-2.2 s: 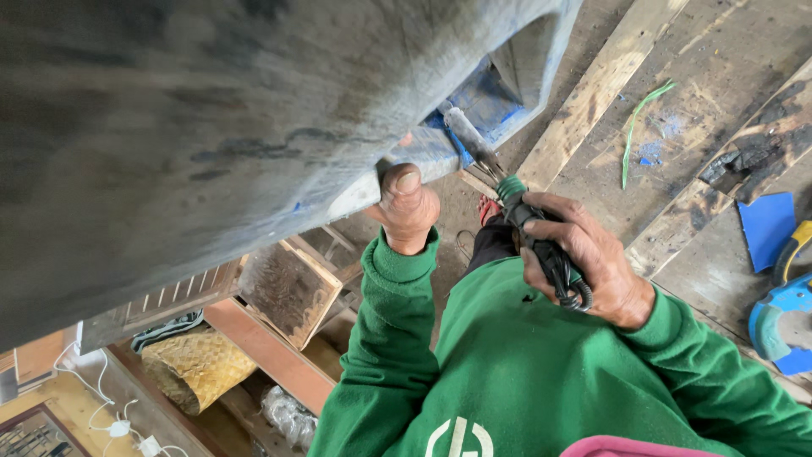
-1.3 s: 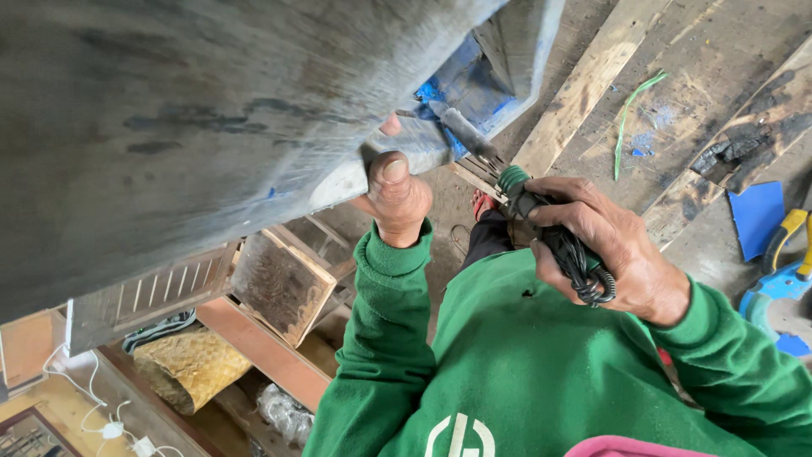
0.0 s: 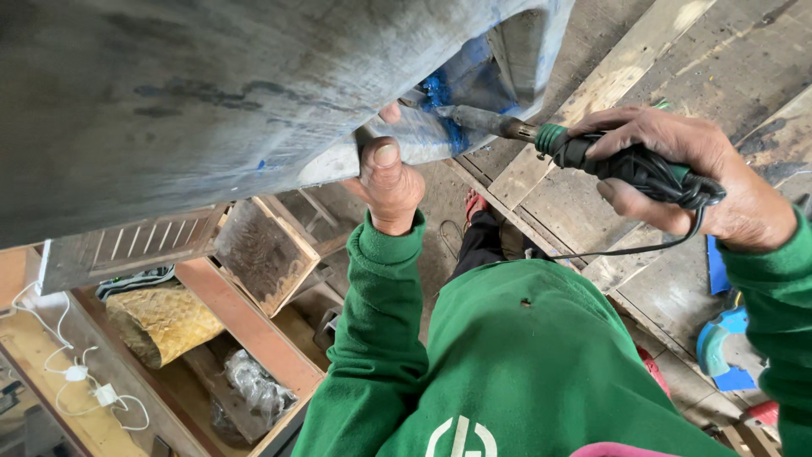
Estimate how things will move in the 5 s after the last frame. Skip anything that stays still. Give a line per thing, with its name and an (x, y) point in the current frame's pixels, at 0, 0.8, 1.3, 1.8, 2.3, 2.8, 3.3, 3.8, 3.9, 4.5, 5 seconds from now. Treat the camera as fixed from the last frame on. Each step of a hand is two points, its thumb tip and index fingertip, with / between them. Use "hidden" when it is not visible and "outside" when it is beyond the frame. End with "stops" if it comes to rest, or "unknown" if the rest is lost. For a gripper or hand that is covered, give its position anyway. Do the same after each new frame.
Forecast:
soldering iron with green handle and wrapped black cord: (565, 143) (536, 211) (524, 210) (512, 208) (532, 172) (540, 172) (516, 219) (504, 243) (504, 249) (497, 232) (526, 200)
large grey plastic pallet with blue patch: (273, 95) (279, 97) (258, 101) (259, 104) (264, 109) (271, 106) (264, 98) (261, 100) stops
left hand: (390, 141)/(374, 107) (394, 149)/(373, 109) (377, 150)/(360, 117) (378, 150)/(364, 119) (377, 153)/(350, 111) (380, 147)/(370, 116) (377, 147)/(367, 116) (384, 149)/(381, 121) (382, 152)/(377, 120) (387, 148)/(354, 109) (377, 147)/(341, 106)
right hand: (630, 223)/(603, 157) (554, 281)/(548, 243) (541, 269)/(542, 237) (528, 277)/(521, 239) (565, 223)/(565, 188) (580, 230)/(571, 189) (532, 275)/(533, 244) (514, 305)/(512, 274) (514, 311)/(512, 282) (507, 299)/(502, 268) (558, 273)/(555, 228)

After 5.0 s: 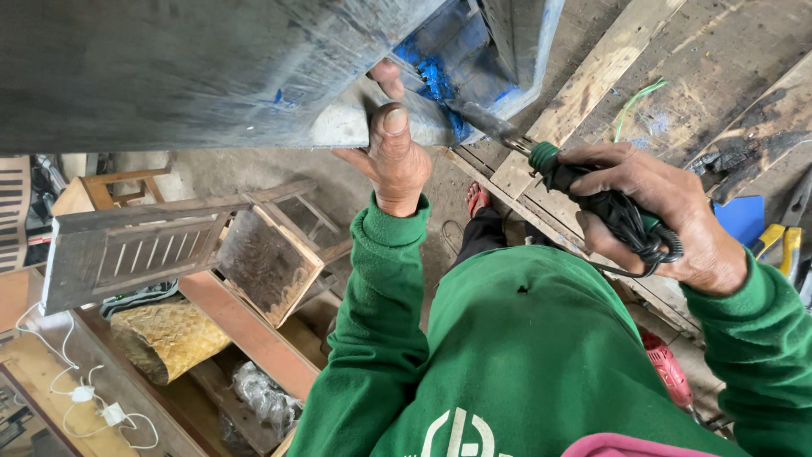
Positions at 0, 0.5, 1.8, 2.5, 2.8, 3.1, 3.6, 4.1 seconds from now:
soldering iron with green handle and wrapped black cord: (551, 163) (565, 122) (533, 199) (522, 232) (515, 223) (514, 197) (510, 227) (502, 246)
large grey plastic pallet with blue patch: (273, 63) (275, 69) (278, 76) (291, 56) (290, 61) (291, 67) (287, 74) (286, 49)
left hand: (396, 111)/(358, 72) (402, 110)/(386, 77) (396, 116)/(381, 82) (403, 112)/(377, 80) (401, 116)/(373, 86) (398, 120)/(371, 90) (392, 116)/(377, 88) (388, 109)/(364, 74)
right hand: (589, 236)/(585, 186) (624, 199)/(599, 138) (546, 262)/(547, 226) (531, 292)/(530, 265) (530, 285)/(527, 257) (532, 249)/(537, 223) (518, 285)/(521, 255) (505, 307)/(509, 281)

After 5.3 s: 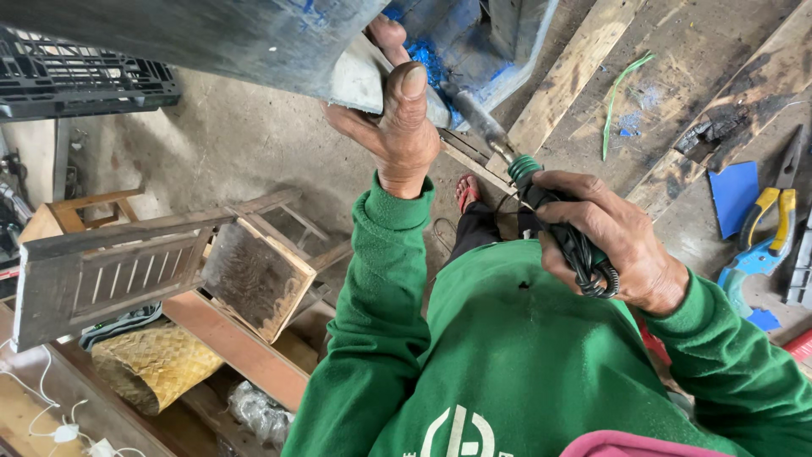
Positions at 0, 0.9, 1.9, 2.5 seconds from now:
soldering iron with green handle and wrapped black cord: (529, 178) (541, 190) (527, 240) (491, 250)
large grey plastic pallet with blue patch: (298, 33) (286, 45) outside (407, 83)
left hand: (417, 73)/(352, 31) (403, 72)/(388, 43) (457, 121)/(376, 40) (467, 269)/(490, 270)
right hand: (545, 240)/(545, 209) (559, 248)/(564, 219) (526, 290)/(542, 272) (478, 309)/(496, 285)

